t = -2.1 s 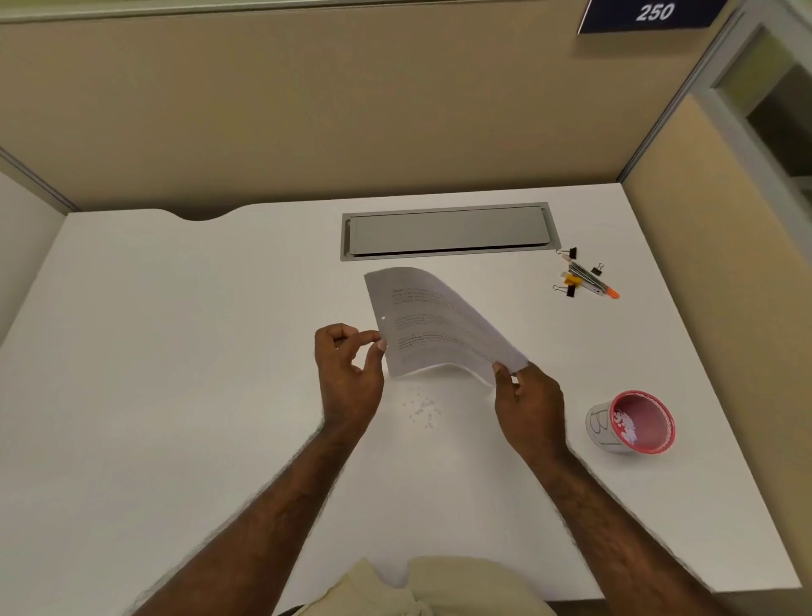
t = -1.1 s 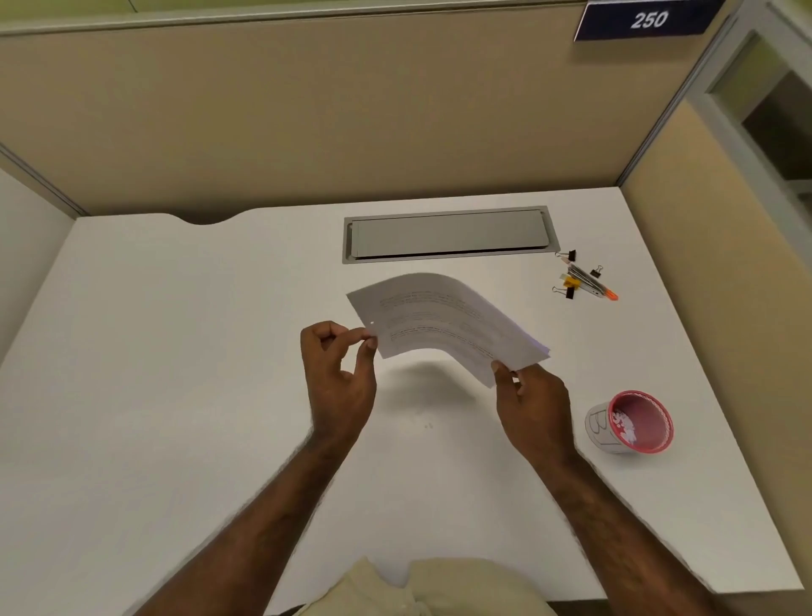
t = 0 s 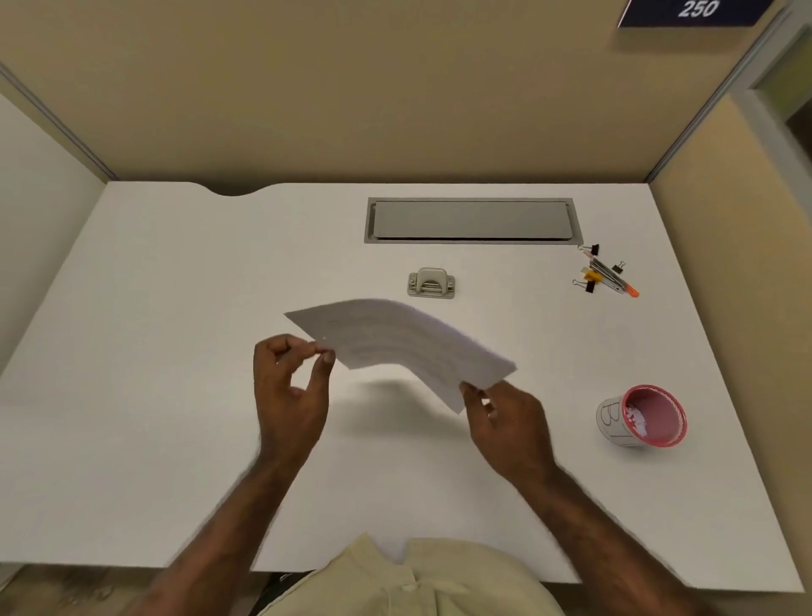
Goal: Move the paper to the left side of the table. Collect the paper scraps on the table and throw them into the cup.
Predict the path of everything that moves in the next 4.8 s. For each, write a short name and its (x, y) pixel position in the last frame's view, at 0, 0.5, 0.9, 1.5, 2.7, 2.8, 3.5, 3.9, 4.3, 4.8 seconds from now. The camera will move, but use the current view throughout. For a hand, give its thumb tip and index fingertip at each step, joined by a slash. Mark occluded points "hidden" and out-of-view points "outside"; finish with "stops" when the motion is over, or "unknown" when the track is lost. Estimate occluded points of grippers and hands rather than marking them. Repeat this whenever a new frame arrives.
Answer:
printed white paper sheets: (403, 337) (404, 292) (386, 334) (300, 361) (259, 360) (258, 361) (251, 359) stops
left hand: (327, 356)/(325, 347) (326, 315)/(328, 313) (306, 345)/(308, 343) (225, 377)/(225, 378) (186, 372)/(191, 376) (187, 372)/(192, 374) (308, 403)/(297, 379) (391, 411)/(375, 378) (388, 392)/(370, 363) (386, 387)/(385, 356)
right hand: (471, 388)/(472, 386) (472, 333)/(472, 322) (443, 344)/(441, 330) (341, 359)/(339, 348) (305, 355)/(311, 347) (317, 355)/(320, 349) (465, 395)/(503, 370) (419, 394)/(458, 361) (455, 369)/(485, 341) (415, 376)/(422, 341)

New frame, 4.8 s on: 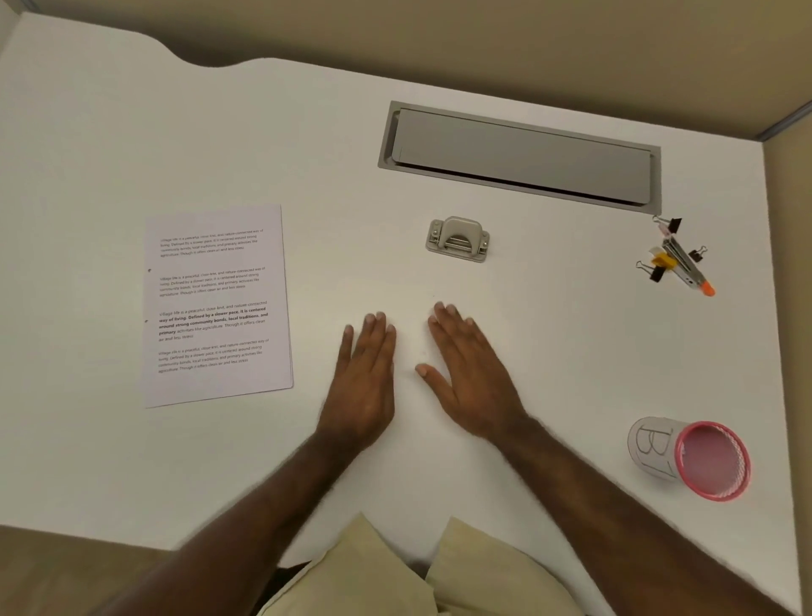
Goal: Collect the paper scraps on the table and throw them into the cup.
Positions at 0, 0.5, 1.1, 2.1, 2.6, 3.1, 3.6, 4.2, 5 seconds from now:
small white paper scraps: (435, 368) (435, 368) (435, 368) (435, 368) (435, 368) (435, 368) (435, 368) (435, 368) (424, 397)
left hand: (384, 368)/(388, 329) (408, 393)/(419, 351) (413, 434)/(415, 383) (405, 410)/(412, 367) (404, 444)/(406, 398) (387, 341)/(395, 304) (409, 338)/(425, 294) (391, 399)/(391, 357) (388, 400)/(384, 357)
right hand: (423, 362)/(437, 316) (427, 380)/(432, 337) (444, 404)/(488, 348) (420, 424)/(433, 357) (442, 445)/(483, 390) (443, 343)/(476, 297) (420, 349)/(436, 299) (451, 385)/(458, 346) (461, 442)/(443, 438)

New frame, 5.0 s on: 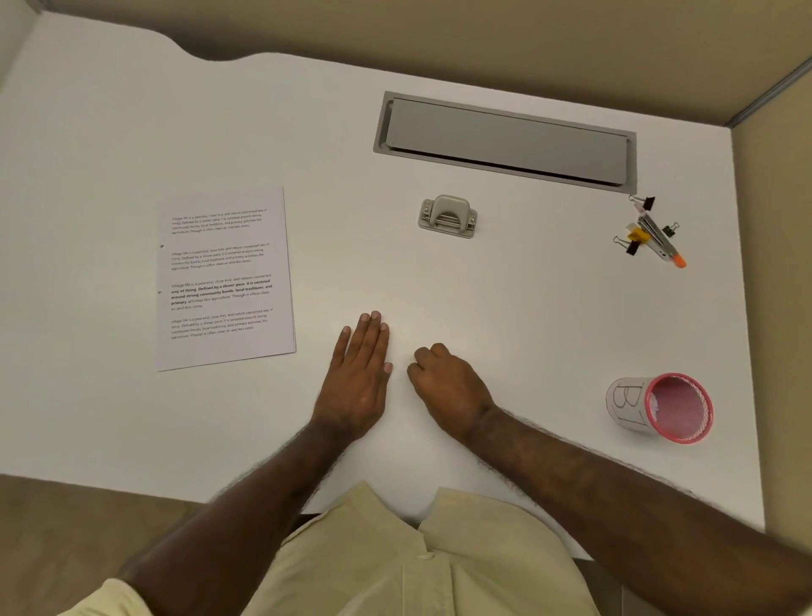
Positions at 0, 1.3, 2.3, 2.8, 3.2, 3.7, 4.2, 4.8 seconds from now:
small white paper scraps: (417, 359) (629, 370) (680, 404) (653, 407) stops
left hand: (384, 362)/(380, 323) (538, 444)/(542, 382) (537, 443)/(544, 382) (538, 444)/(544, 382) (539, 443)/(544, 382) (539, 444)/(544, 382) (443, 362)/(438, 324) (404, 349)/(390, 310)
right hand: (452, 399)/(435, 394) (641, 377)/(654, 369) (714, 411)/(707, 400) (708, 403)/(713, 398) (725, 407)/(717, 381) (716, 389)/(716, 377) (542, 377)/(557, 368) (421, 380)/(471, 320)

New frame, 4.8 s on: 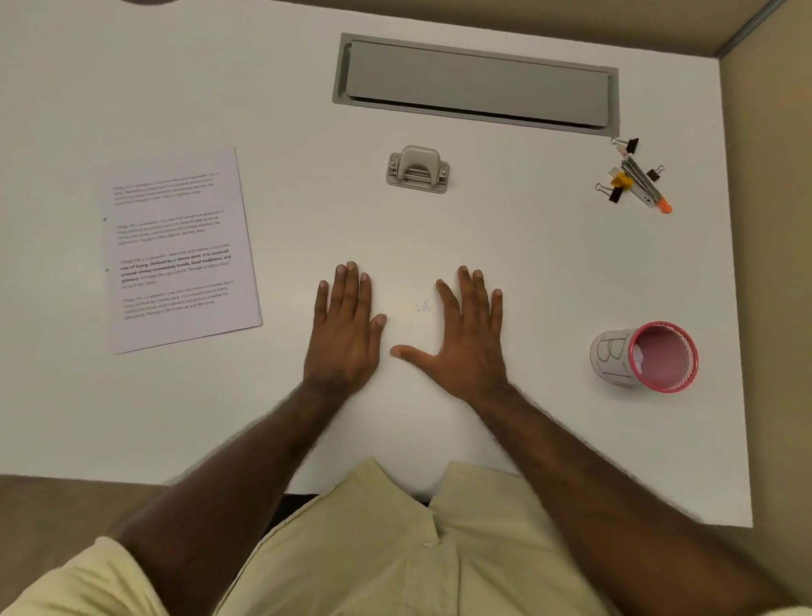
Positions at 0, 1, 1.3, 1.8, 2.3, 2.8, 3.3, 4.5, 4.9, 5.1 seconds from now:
left hand: (376, 314)/(360, 274) (379, 314)/(362, 274) (378, 315)/(361, 274) (377, 314)/(361, 275) (376, 313)/(361, 275) (376, 314)/(362, 275) (394, 329)/(378, 291) (492, 413)/(511, 366) stops
right hand: (395, 346)/(446, 280) (399, 361)/(440, 295) (407, 349)/(444, 287) (438, 316)/(422, 286) (434, 316)/(401, 294) (448, 339)/(423, 334) (488, 295)/(508, 278) (708, 369)/(704, 354) (706, 360)/(712, 341) (695, 356)/(710, 340)

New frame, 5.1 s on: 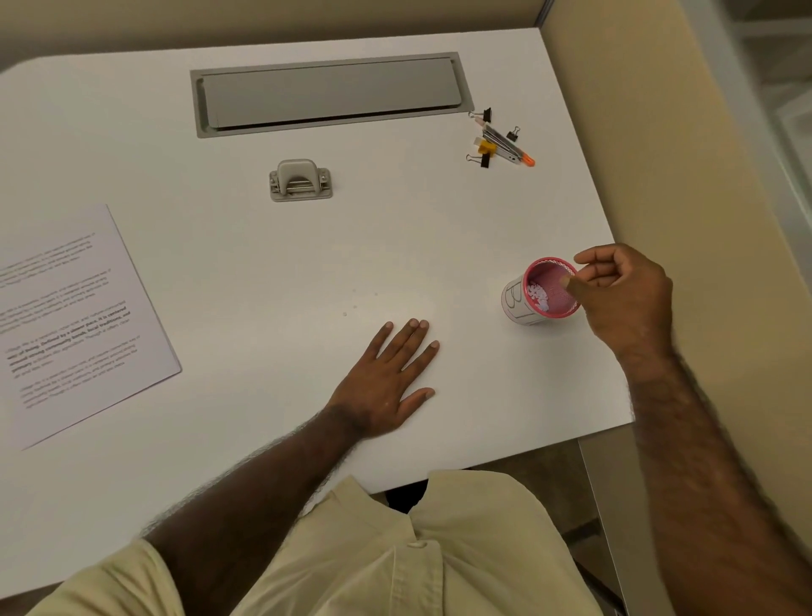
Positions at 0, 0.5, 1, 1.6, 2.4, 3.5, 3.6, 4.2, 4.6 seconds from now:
left hand: (430, 385)/(434, 337) (426, 386)/(430, 340) (325, 361)/(298, 323) (318, 358)/(294, 320) (320, 358)/(294, 320) (321, 358)/(294, 320) (319, 358)/(293, 320) (321, 358)/(293, 321) (333, 360)/(308, 321)
right hand: (571, 278)/(578, 261) (540, 244)/(543, 247) (384, 299)/(387, 298) (362, 322)/(353, 303) (350, 316)/(353, 304) (359, 310)/(354, 315) (366, 297)/(359, 308) (413, 263)/(409, 268) (559, 271)/(549, 276)

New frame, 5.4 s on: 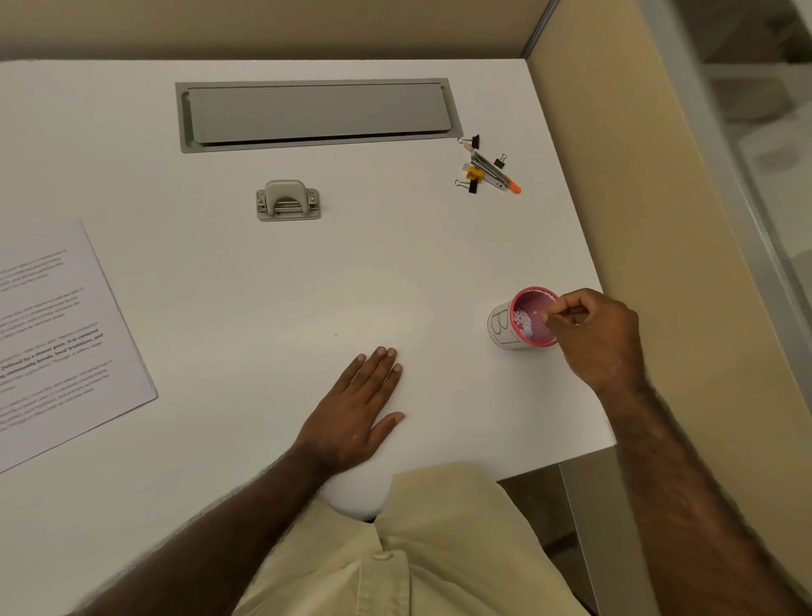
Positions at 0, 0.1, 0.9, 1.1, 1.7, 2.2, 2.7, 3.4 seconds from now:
right hand: (552, 316)/(551, 313) (562, 318)/(547, 312) (348, 335)/(348, 329) (335, 334)/(339, 329) (349, 339)/(342, 331) (450, 301)/(444, 308) (550, 320)/(544, 316) (552, 300)/(552, 308)

